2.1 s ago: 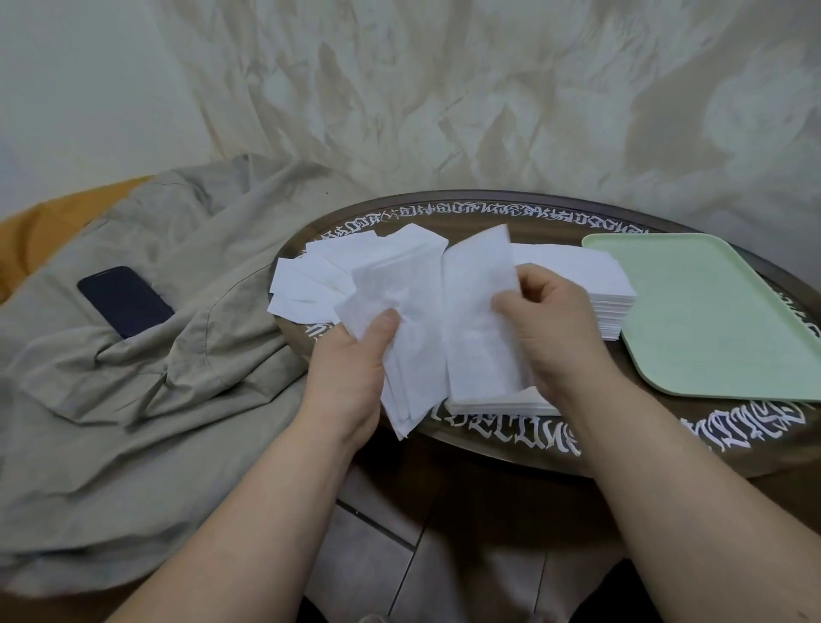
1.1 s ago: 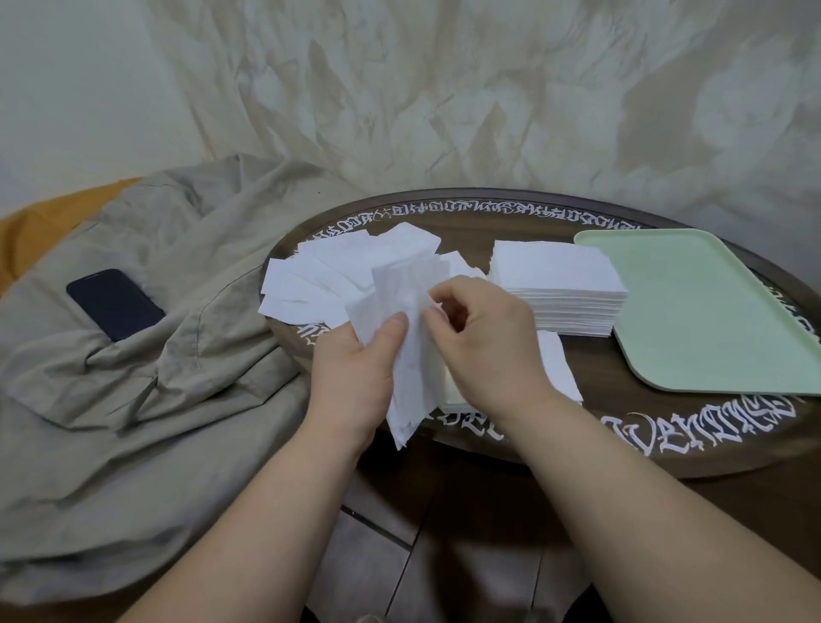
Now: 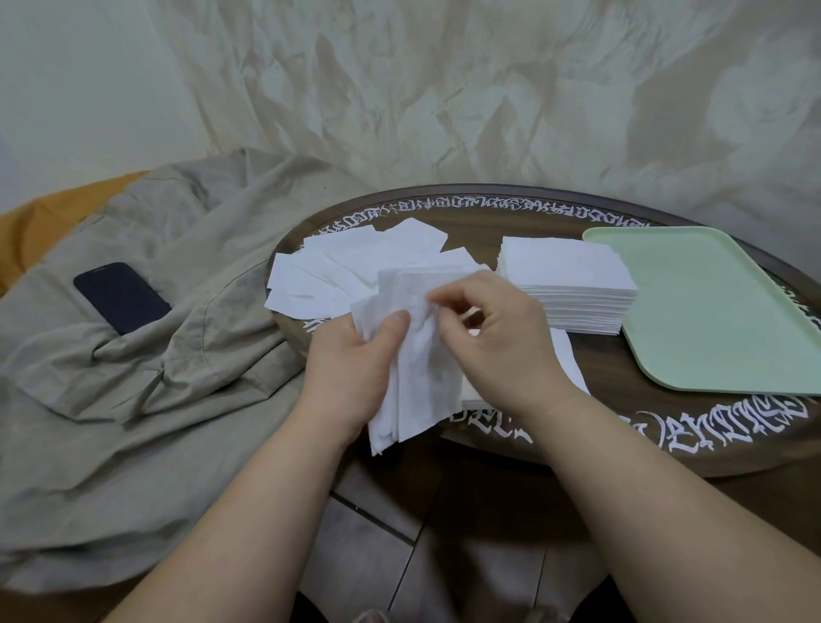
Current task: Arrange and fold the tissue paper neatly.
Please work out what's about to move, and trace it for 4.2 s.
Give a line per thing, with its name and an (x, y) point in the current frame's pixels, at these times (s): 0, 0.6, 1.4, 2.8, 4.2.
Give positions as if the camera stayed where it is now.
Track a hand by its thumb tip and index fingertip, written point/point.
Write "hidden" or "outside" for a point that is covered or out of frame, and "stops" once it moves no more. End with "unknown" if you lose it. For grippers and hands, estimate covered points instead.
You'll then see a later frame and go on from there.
bunch of white tissues: (417, 360) (427, 379) (424, 379) (426, 375) (428, 352)
left hand: (409, 309)/(416, 317) (411, 321)/(420, 339) (417, 316)/(420, 337) (420, 321)/(430, 330) (392, 306)/(410, 306)
right hand: (441, 306)/(424, 298) (449, 294)/(445, 295) (438, 302)/(435, 304) (433, 304)/(438, 314) (460, 300)/(471, 317)

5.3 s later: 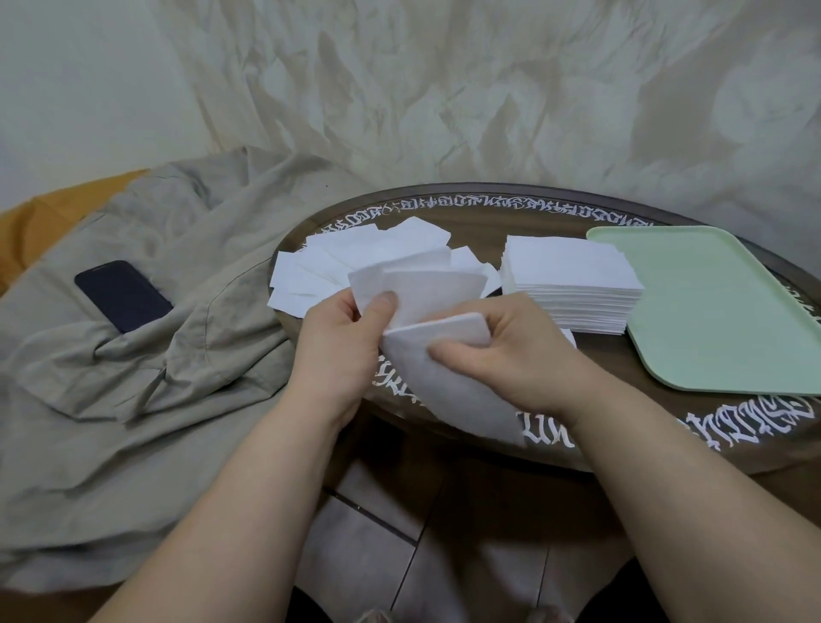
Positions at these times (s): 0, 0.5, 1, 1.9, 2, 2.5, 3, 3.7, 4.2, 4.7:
bunch of white tissues: (423, 334) (451, 342) (454, 343) (433, 343) (428, 332) (447, 359) (450, 362) (449, 375) (433, 321) (518, 341)
left hand: (395, 294)/(409, 304) (416, 295)/(441, 304) (424, 300)/(446, 309) (407, 293)/(433, 312) (382, 282)/(411, 304) (418, 293)/(427, 335) (427, 309)/(452, 311) (429, 304)/(434, 329) (384, 277)/(402, 278) (467, 353)/(460, 360)
right hand: (432, 347)/(437, 353) (456, 301)/(453, 293) (458, 300)/(456, 291) (458, 301)/(467, 311) (460, 296)/(469, 300) (456, 301)/(461, 305) (453, 301)/(457, 302) (442, 287)/(445, 293) (461, 387)/(456, 366) (585, 344)/(572, 315)

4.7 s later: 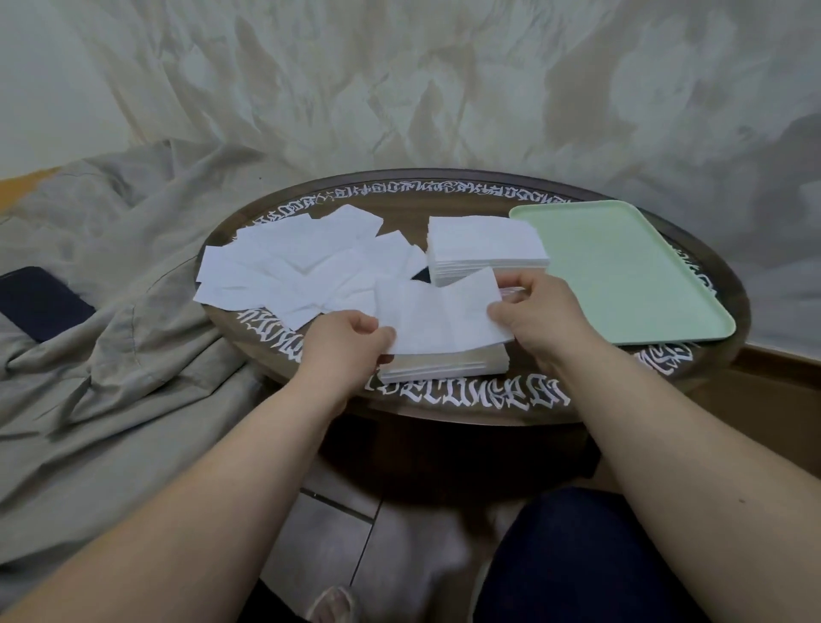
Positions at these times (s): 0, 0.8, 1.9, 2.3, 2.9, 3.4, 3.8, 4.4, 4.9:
bunch of white tissues: (440, 315) (439, 334) (440, 336) (432, 336) (410, 351) stops
bunch of white tissues: hidden hidden hidden hidden (296, 266) (270, 282) (276, 267) (277, 266) (267, 242)
left hand: (390, 330)/(384, 336) (378, 338)/(376, 330) (389, 354)/(413, 327) (381, 345)/(399, 315) (288, 304)/(281, 275) (244, 313)/(261, 300) (239, 301)/(250, 289) (232, 276)/(240, 257) (284, 225)/(294, 259)
right hand: (496, 312)/(483, 287) (469, 347)/(477, 313) (473, 348)/(454, 330) (464, 345)/(455, 324) (308, 289)/(312, 238) (280, 278)/(296, 264) (313, 247)/(324, 258) (310, 274)/(332, 284) (290, 248)/(311, 271)

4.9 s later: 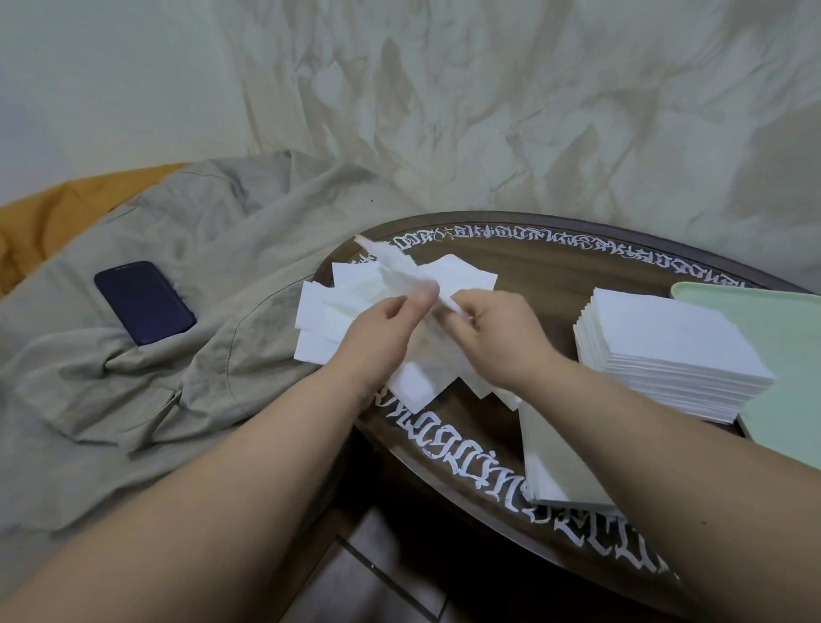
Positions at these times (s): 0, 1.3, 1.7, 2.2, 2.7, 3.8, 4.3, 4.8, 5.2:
bunch of white tissues: (417, 298) (401, 365) (411, 347) (460, 333) (596, 463) (555, 453) (525, 438) (537, 493) (541, 474)
left hand: (443, 282)/(435, 318) (375, 353)/(384, 326) (370, 330)/(330, 312) (537, 357)/(504, 321) (578, 407)/(610, 397) (514, 411)/(517, 396) (509, 418)/(520, 406) (544, 432)/(551, 417) (510, 409)/(524, 411)
right hand: (436, 306)/(455, 337) (451, 291)/(429, 333) (446, 348)/(441, 331) (451, 416)/(437, 345) (560, 475)/(587, 386) (644, 385)/(639, 408) (515, 467)/(519, 470) (521, 473)/(537, 421) (563, 436)/(607, 466)

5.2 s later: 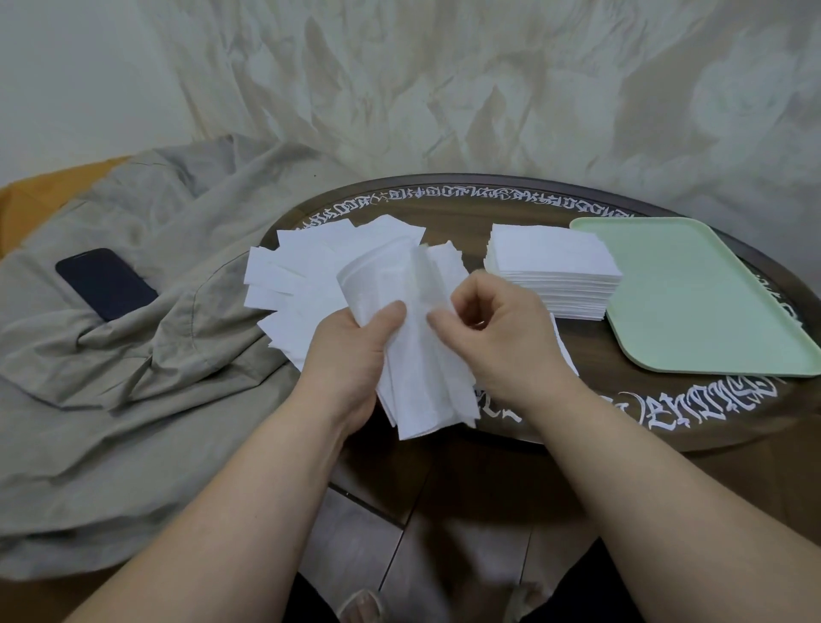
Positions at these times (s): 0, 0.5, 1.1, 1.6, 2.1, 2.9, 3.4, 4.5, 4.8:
bunch of white tissues: (414, 340) (410, 314) (416, 344) (425, 340) (432, 341) (434, 337) (429, 336) (440, 350) (440, 350)
left hand: (401, 307)/(410, 306) (413, 292)/(426, 293) (405, 315)/(428, 313) (420, 314)/(441, 303) (427, 320)/(442, 316) (425, 318)/(438, 304) (424, 322)/(439, 319) (445, 326)/(457, 315) (435, 329)/(455, 316)
right hand: (431, 315)/(456, 326) (422, 326)/(410, 325) (423, 317)/(432, 295) (429, 289)/(439, 299) (429, 290)/(436, 289) (447, 275)/(455, 292) (451, 294)/(447, 288) (439, 307)/(433, 305) (437, 303)/(433, 301)

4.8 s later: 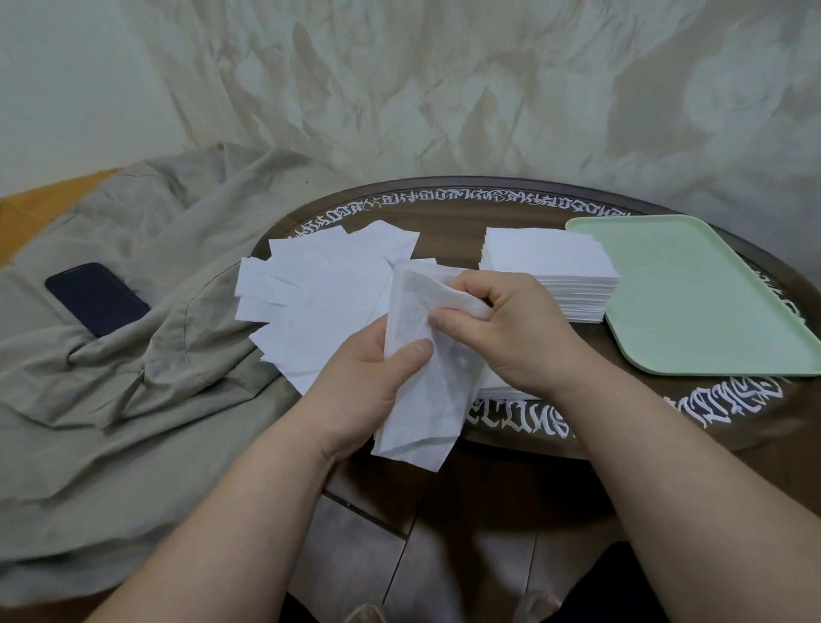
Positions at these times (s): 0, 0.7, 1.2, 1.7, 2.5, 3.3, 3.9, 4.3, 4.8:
bunch of white tissues: (434, 362) (426, 361) (435, 360) (401, 322) (388, 314) (401, 308) (402, 305) (435, 316) (429, 315)
left hand: (428, 341)/(449, 327) (417, 334)/(447, 325) (428, 336)/(451, 327) (372, 296)/(392, 278) (339, 285)/(369, 274) (337, 282)/(369, 266) (315, 282)/(341, 267) (405, 319)/(420, 319) (401, 318)/(407, 344)
right hand: (430, 314)/(425, 311) (430, 312)/(445, 302) (441, 286)/(454, 294) (489, 276)/(494, 283) (431, 321)/(440, 334) (449, 301)/(440, 299) (456, 280)/(454, 267) (446, 283)/(440, 273) (510, 251)/(517, 238)

